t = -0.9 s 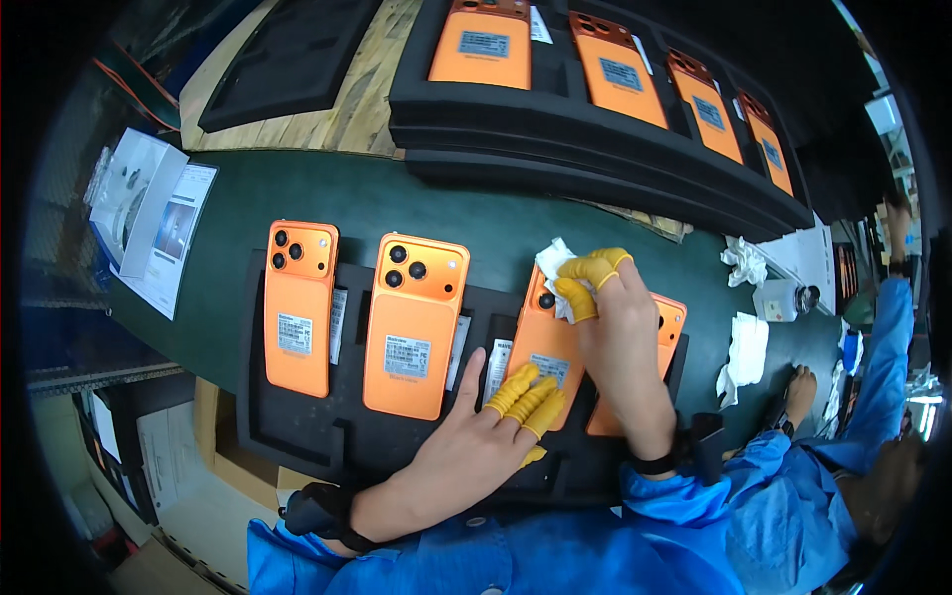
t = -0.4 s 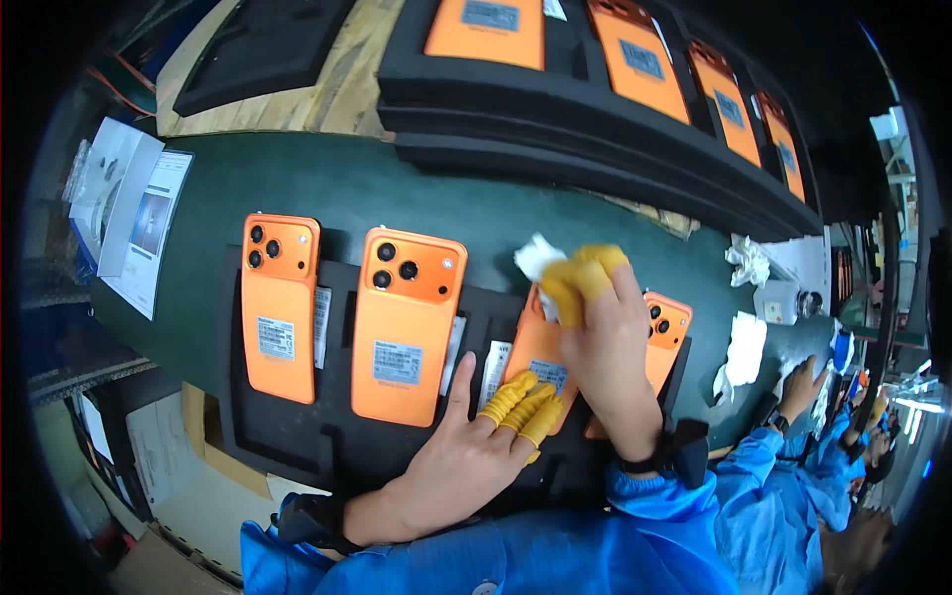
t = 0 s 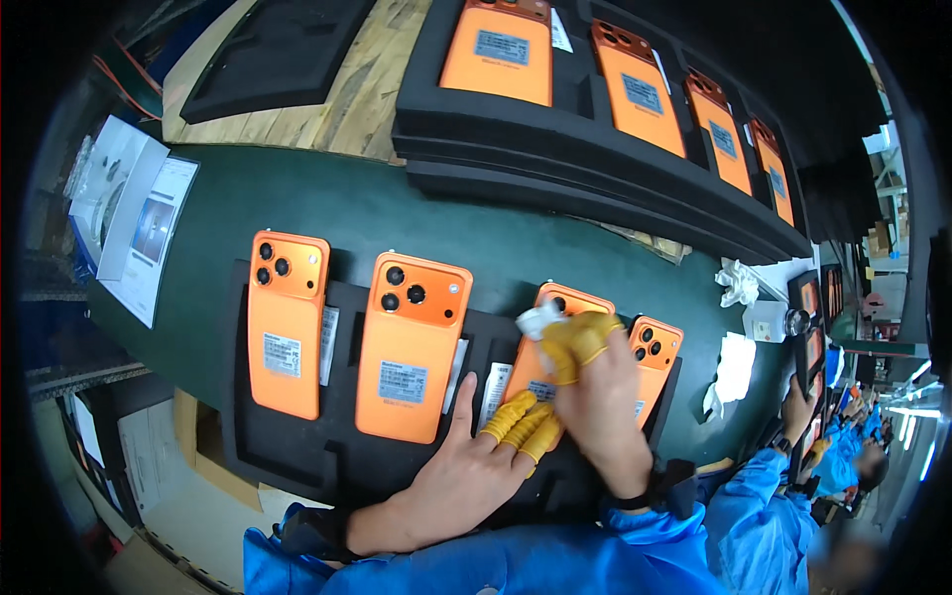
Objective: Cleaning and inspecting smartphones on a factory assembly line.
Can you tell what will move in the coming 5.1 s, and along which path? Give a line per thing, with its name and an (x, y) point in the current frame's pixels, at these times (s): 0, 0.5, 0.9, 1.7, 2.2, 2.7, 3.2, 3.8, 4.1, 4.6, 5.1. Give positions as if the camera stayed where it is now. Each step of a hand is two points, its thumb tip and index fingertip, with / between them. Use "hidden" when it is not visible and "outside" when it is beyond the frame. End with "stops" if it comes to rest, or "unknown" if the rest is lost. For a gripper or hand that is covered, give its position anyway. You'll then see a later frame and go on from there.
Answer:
white cleaning cloth: (541, 323) (547, 272) (563, 302) (550, 282) (563, 388) (417, 276) (447, 349) (436, 285) (441, 269) (414, 273) (413, 300)
left hand: (508, 465)/(522, 438) (518, 466)/(528, 429) (505, 458)/(515, 438) (509, 456)/(525, 425) (517, 470)/(545, 431) (422, 441)/(421, 406) (422, 442)/(428, 402) (423, 442)/(430, 406) (421, 442)/(429, 405) (417, 437)/(420, 423) (410, 436)/(427, 408)
right hand: (546, 346)/(547, 323) (576, 310)/(581, 286) (569, 327)/(577, 303) (571, 329)/(578, 307) (580, 405)/(587, 381) (455, 305)/(426, 270) (487, 364)/(449, 341) (461, 305)/(448, 282) (465, 288)/(448, 266) (447, 309)/(423, 276) (459, 348)/(423, 316)

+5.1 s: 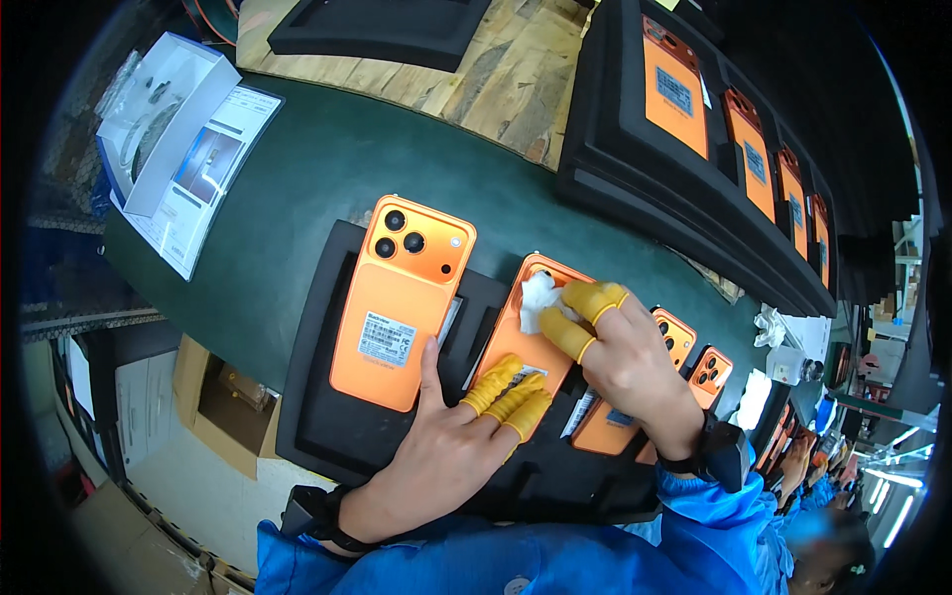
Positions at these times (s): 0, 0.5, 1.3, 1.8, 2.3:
white cleaning cloth: (540, 300) (536, 279) (536, 285) (575, 271) (592, 316)
left hand: (503, 431)/(526, 405) (505, 435)/(502, 429) (505, 437)/(518, 406) (508, 436)/(511, 413) (510, 434)/(515, 400)
right hand: (574, 353)/(552, 318) (546, 344)/(544, 292) (566, 327)/(551, 289) (578, 309)/(590, 286) (587, 339)/(605, 324)

